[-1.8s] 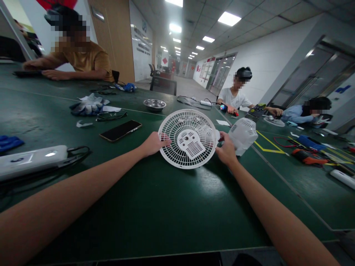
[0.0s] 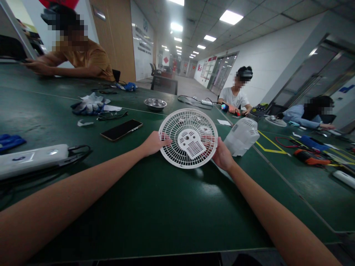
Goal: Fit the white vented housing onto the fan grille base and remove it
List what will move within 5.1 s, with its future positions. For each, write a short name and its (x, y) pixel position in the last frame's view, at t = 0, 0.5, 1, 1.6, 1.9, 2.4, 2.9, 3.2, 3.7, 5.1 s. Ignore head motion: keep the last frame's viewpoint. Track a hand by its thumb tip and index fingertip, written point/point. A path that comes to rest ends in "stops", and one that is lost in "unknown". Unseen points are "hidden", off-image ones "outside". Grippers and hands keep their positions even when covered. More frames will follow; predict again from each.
small white vented motor housing: (205, 134) (206, 135) (205, 135) (205, 135) (205, 135) (205, 135) (205, 136) (206, 136) (208, 136) (219, 137)
right hand: (218, 135)/(202, 137) (217, 135)/(201, 138) (217, 135)/(201, 139) (218, 137)/(211, 140) (223, 138)/(226, 130) (218, 143)/(219, 137) (208, 148)/(211, 138) (206, 148)/(211, 135) (207, 148)/(214, 135) (216, 136)/(209, 136)

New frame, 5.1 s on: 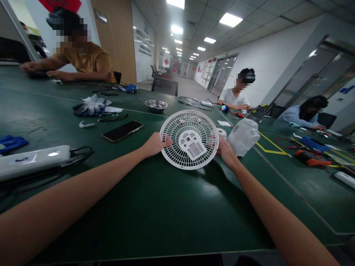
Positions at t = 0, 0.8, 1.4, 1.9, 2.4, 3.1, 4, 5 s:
round white fan grille with motor: (189, 140) (189, 139) (198, 133) (188, 144) (178, 156) stops
large white plastic fan body shell: (243, 137) (243, 137) (243, 137) (243, 137) (243, 137) (243, 137) (242, 136) (227, 128)
left hand: (173, 142)/(170, 146) (173, 140)/(171, 144) (160, 123)/(168, 138) (167, 133)/(171, 140) (169, 138)/(171, 139) (169, 137)/(171, 139) (171, 136)/(169, 140) (172, 137)/(169, 140)
right hand: (216, 136)/(210, 137) (207, 145)/(203, 138) (210, 146)/(215, 132) (208, 152)/(205, 139) (197, 169)/(191, 148) (207, 155)/(204, 147) (232, 142)/(256, 133) (221, 135)/(242, 126)

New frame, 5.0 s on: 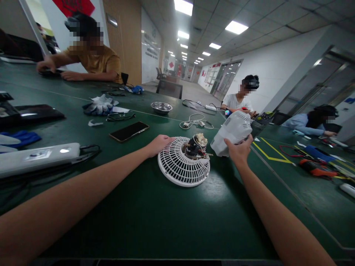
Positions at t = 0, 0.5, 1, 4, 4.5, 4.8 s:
small white vented motor housing: hidden hidden hidden (259, 127) (203, 139) (197, 144)
large white plastic fan body shell: (232, 133) (245, 138) (241, 137) (256, 148) stops
right hand: (225, 140)/(247, 133) (237, 143)/(261, 138) (233, 143)/(255, 137) (251, 138)/(274, 137) (205, 155)/(214, 140) (201, 159)/(208, 138)

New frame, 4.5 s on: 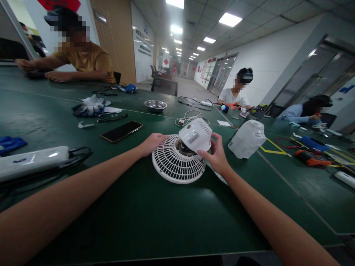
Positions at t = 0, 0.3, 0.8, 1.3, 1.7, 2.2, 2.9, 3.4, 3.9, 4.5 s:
round white fan grille with motor: (179, 158) (179, 158) (179, 159) (180, 163) (181, 168) stops
small white vented motor housing: (196, 135) (191, 140) (190, 140) (192, 142) (194, 144) (194, 145) (192, 143) stops
left hand: (171, 136)/(169, 141) (170, 136)/(169, 141) (170, 136)/(169, 142) (174, 139)/(176, 136) (184, 159)/(185, 144) (187, 162)/(187, 145) (181, 159)/(185, 143) stops
right hand: (199, 151)/(209, 136) (196, 155)/(202, 133) (196, 154)/(201, 133) (197, 157)/(202, 136) (198, 158)/(202, 136) (198, 159)/(202, 136) (197, 156)/(201, 136) stops

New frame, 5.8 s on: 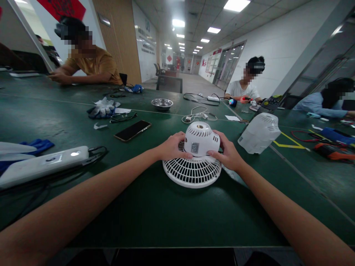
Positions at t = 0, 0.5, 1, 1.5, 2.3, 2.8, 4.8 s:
round white fan grille with motor: (192, 164) (192, 164) (192, 164) (192, 164) (194, 155) (194, 161) (202, 139)
small white vented motor housing: (201, 140) (202, 139) (203, 140) (203, 140) (202, 141) (200, 142) (212, 136)
left hand: (191, 156)/(194, 139) (193, 152)/(196, 140) (195, 152)/(194, 140) (194, 153)/(194, 140) (193, 148)/(196, 121) (195, 159)/(199, 125) (184, 139)/(184, 141)
right hand: (208, 152)/(210, 131) (209, 151)/(209, 133) (208, 152)/(208, 134) (206, 153)/(207, 134) (207, 154)/(212, 127) (205, 158)/(206, 130) (218, 138)/(214, 130)

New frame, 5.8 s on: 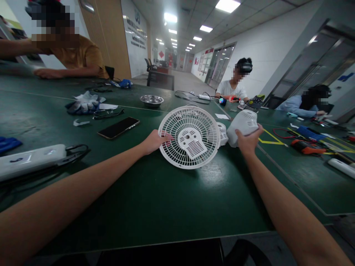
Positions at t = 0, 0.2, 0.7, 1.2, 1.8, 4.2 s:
small white vented motor housing: (220, 134) (220, 134) (220, 134) hidden hidden (204, 132)
large white plastic fan body shell: (242, 128) (241, 127) (245, 117) (228, 116) (241, 121) (237, 126)
right hand: (237, 130)/(256, 124) (231, 134)/(247, 130) (233, 127)/(251, 125) (217, 130)/(233, 124) (231, 129)/(247, 125) (208, 134)/(206, 133)

